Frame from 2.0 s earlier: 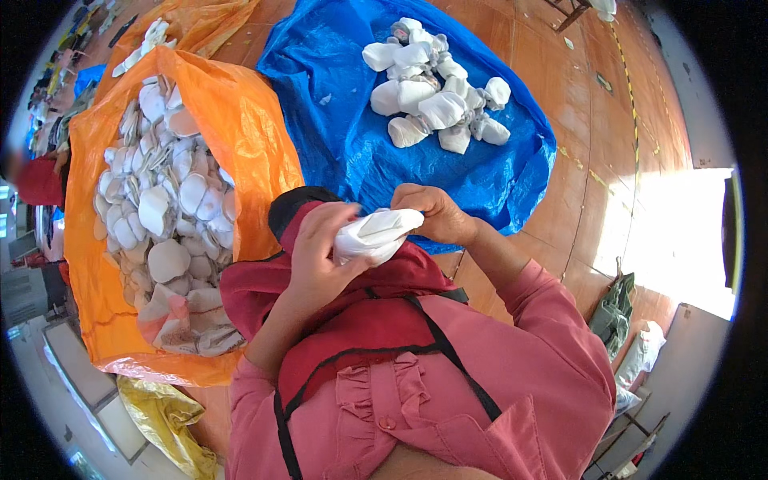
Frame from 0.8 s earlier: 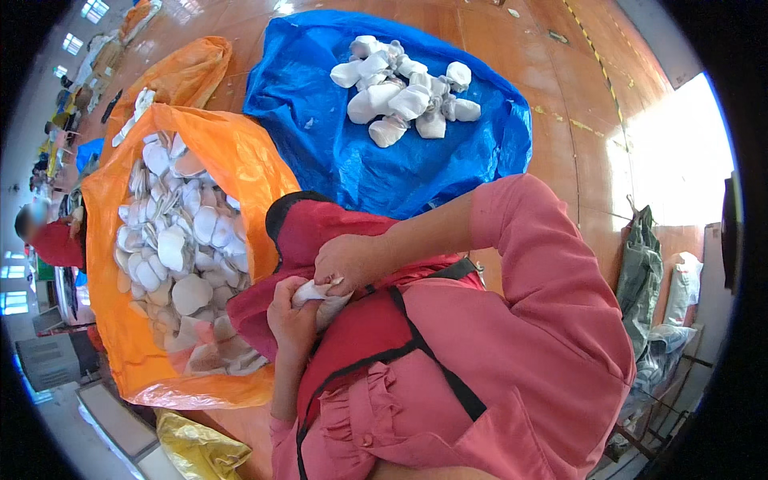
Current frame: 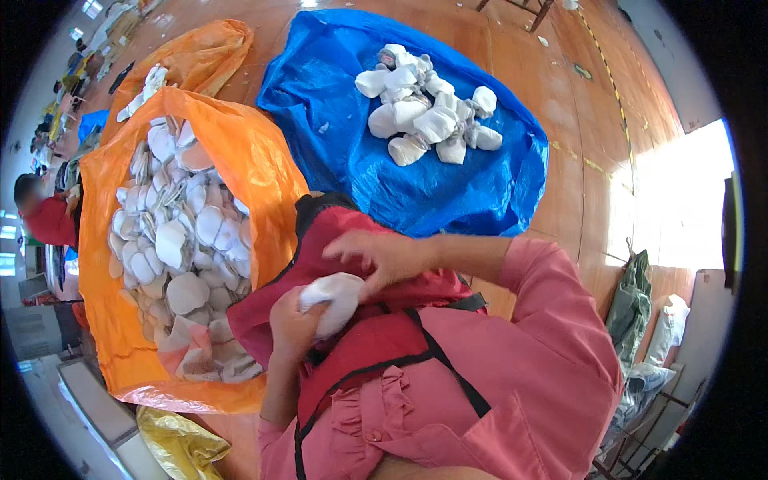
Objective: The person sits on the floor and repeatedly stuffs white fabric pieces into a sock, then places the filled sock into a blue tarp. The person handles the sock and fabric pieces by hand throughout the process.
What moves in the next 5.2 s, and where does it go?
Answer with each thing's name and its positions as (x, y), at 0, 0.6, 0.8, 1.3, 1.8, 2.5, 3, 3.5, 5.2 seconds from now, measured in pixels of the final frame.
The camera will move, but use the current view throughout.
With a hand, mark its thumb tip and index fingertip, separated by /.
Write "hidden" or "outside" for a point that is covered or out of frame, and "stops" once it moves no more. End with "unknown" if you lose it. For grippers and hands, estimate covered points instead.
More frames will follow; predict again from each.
white fabric sock bundle: (332, 302) (368, 75) (374, 79) hidden hidden hidden hidden hidden hidden
white stitched fabric piece: (187, 293) (187, 293) (187, 293) (187, 293) (188, 293) (200, 294) (260, 329) (285, 317) (292, 323)
left hand: (324, 301)/(314, 291) (263, 302)/(251, 293) (249, 315)/(242, 310) (256, 308)/(253, 306) (193, 292)/(176, 304) (209, 307)/(201, 307) (268, 357)/(251, 359) (277, 354)/(257, 350) (300, 342)/(275, 330)
right hand: (353, 289)/(342, 265) (385, 131)/(384, 119) (369, 191)/(366, 187) (346, 225)/(338, 226) (351, 213)/(346, 217) (341, 217)/(334, 221) (288, 290)/(274, 276) (308, 286)/(294, 269) (313, 285)/(307, 270)

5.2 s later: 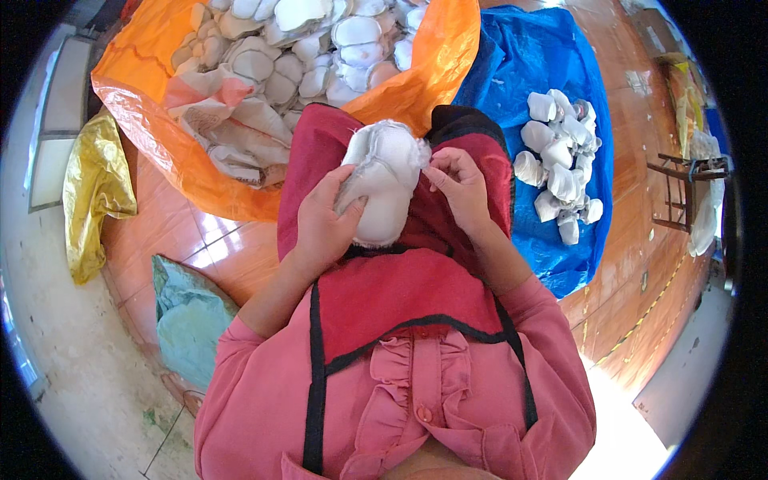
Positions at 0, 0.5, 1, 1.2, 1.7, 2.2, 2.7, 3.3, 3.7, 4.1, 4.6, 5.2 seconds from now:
white stitched fabric piece: (383, 182) (383, 191) (385, 203) (387, 202) (382, 160) (375, 164) (371, 170) (356, 164) (356, 163) (343, 161) (372, 180) (378, 197)
left hand: (363, 204)/(354, 170) (365, 210)/(357, 177) (371, 223)/(374, 192) (371, 221)/(374, 193) (369, 205)/(383, 191) (376, 224)/(394, 210) (402, 234)/(409, 212) (398, 189)/(393, 169) (401, 176)/(402, 160) (400, 163)/(404, 147) (369, 155)/(367, 128) (371, 200)/(353, 168)
right hand: (424, 175)/(429, 159) (419, 167)/(421, 159) (405, 217)/(404, 194) (407, 209)/(399, 197) (416, 177)/(403, 169) (411, 174)/(405, 186) (413, 180)/(411, 187) (395, 188)/(395, 186) (401, 175)/(410, 177) (393, 194)/(383, 174) (375, 216)/(366, 187) (383, 216)/(377, 181)

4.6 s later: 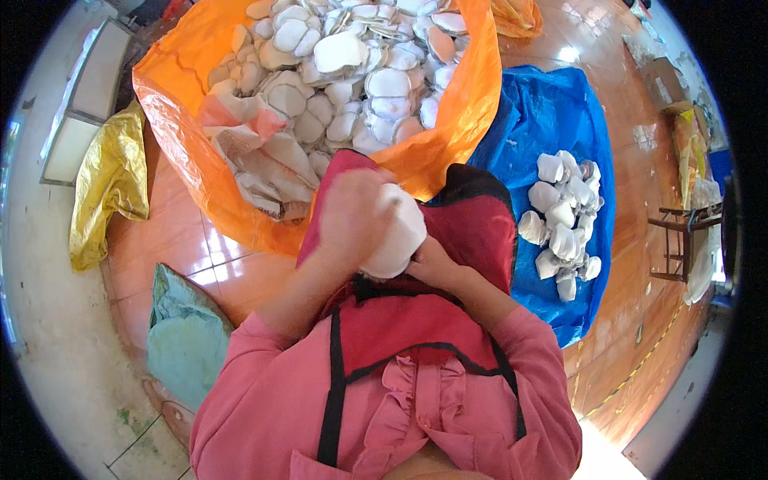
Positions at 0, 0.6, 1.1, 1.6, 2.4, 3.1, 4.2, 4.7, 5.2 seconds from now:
white stitched fabric piece: (395, 232) (397, 248) (404, 248) (409, 252) (422, 298) (418, 294) (419, 279) (421, 244) (423, 229)
left hand: (393, 207)/(394, 182) (389, 249)/(374, 217) (394, 241)/(375, 212) (395, 231)/(388, 221) (411, 281)/(414, 263) (407, 269)/(396, 268) (388, 303)/(400, 281) (397, 251)/(406, 222) (404, 236)/(410, 222)
right hand: (390, 264)/(384, 236) (397, 265)/(394, 231) (406, 255)/(402, 228) (417, 258)/(409, 246) (414, 286)/(403, 285) (413, 280)/(395, 274) (402, 300)/(384, 284) (404, 271)/(402, 248) (406, 261)/(411, 236)

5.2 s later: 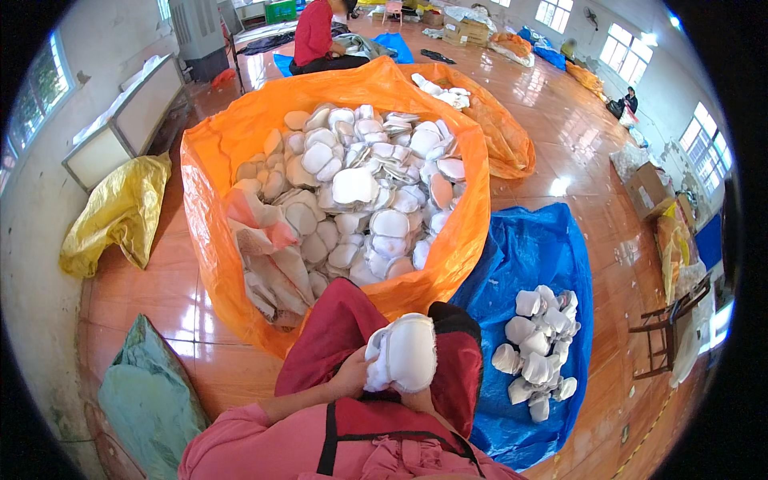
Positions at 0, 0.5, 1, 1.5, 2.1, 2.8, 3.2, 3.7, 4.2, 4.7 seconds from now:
white stitched fabric piece: (402, 354) (395, 371) (379, 388) (376, 380) (404, 370) (420, 366) (406, 344) (404, 339) (405, 350) (404, 353)
left hand: (384, 357)/(391, 346) (378, 350)/(402, 364) (359, 405)/(380, 390) (363, 392)/(377, 372) (393, 394)/(392, 362) (403, 404)/(408, 354) (404, 369)/(395, 343) (395, 350)/(400, 340) (403, 379)/(389, 358) (390, 357)/(400, 359)
right hand: (383, 379)/(390, 359) (376, 372)/(379, 351) (374, 396)/(372, 378) (376, 390)/(378, 376) (394, 367)/(399, 354) (400, 362)/(408, 341) (416, 365)/(407, 343) (403, 367)/(406, 347) stops

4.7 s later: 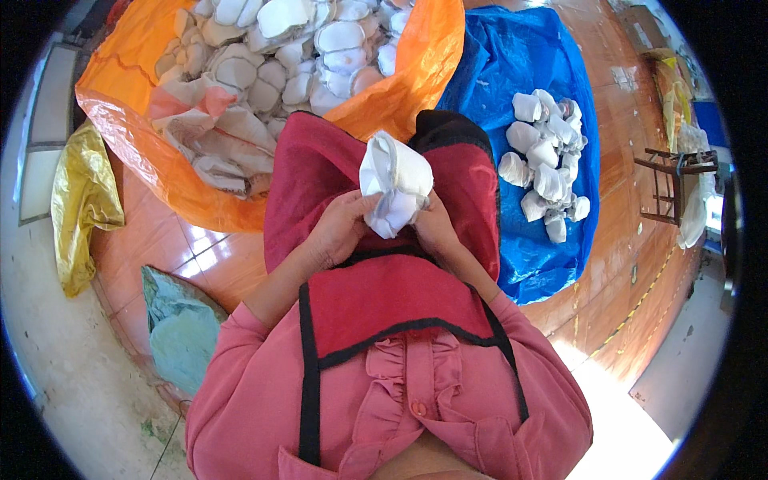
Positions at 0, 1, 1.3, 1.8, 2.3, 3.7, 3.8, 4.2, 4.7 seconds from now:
white stitched fabric piece: (395, 182) (402, 207) (402, 213) (395, 242) (392, 247) (395, 210) (394, 202) (357, 178) (354, 172)
left hand: (377, 193)/(391, 192) (397, 238)/(394, 190) (401, 245)/(398, 201) (393, 262)/(396, 227) (385, 269)/(390, 229) (389, 240)/(383, 190) (391, 233)/(381, 183) (355, 187)/(341, 160) (345, 169)/(342, 151)
right hand: (395, 204)/(397, 179) (383, 222)/(376, 201) (382, 227)/(373, 204) (408, 229)/(395, 213) (398, 238)/(384, 216) (391, 198)/(384, 186) (393, 194)/(387, 181) (393, 201)/(384, 179) (374, 203)/(381, 175)

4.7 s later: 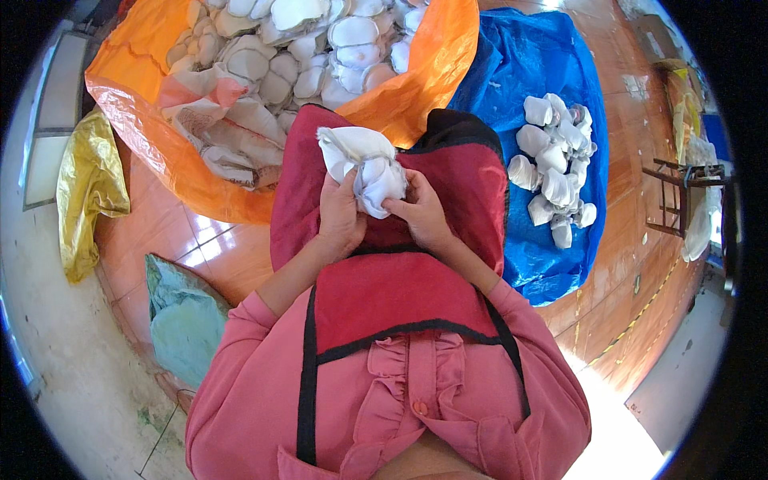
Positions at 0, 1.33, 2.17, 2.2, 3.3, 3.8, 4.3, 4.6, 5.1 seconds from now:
white stitched fabric piece: (364, 168) (378, 151) (418, 172) (418, 171) (394, 208) (386, 221) stops
left hand: (355, 164)/(353, 147) (380, 179)/(367, 149) (398, 209)/(399, 177) (398, 212)/(400, 180) (400, 185)/(391, 167) (386, 218)/(383, 198) (374, 229)/(373, 211) (374, 227)/(378, 206) (371, 221)/(370, 211)
right hand: (382, 200)/(390, 173) (400, 183)/(396, 161) (413, 179)/(405, 164) (414, 180)/(407, 165) (392, 170)/(388, 161) (402, 206)/(395, 192) (411, 234)/(394, 207) (403, 231)/(398, 207) (389, 220)/(392, 211)

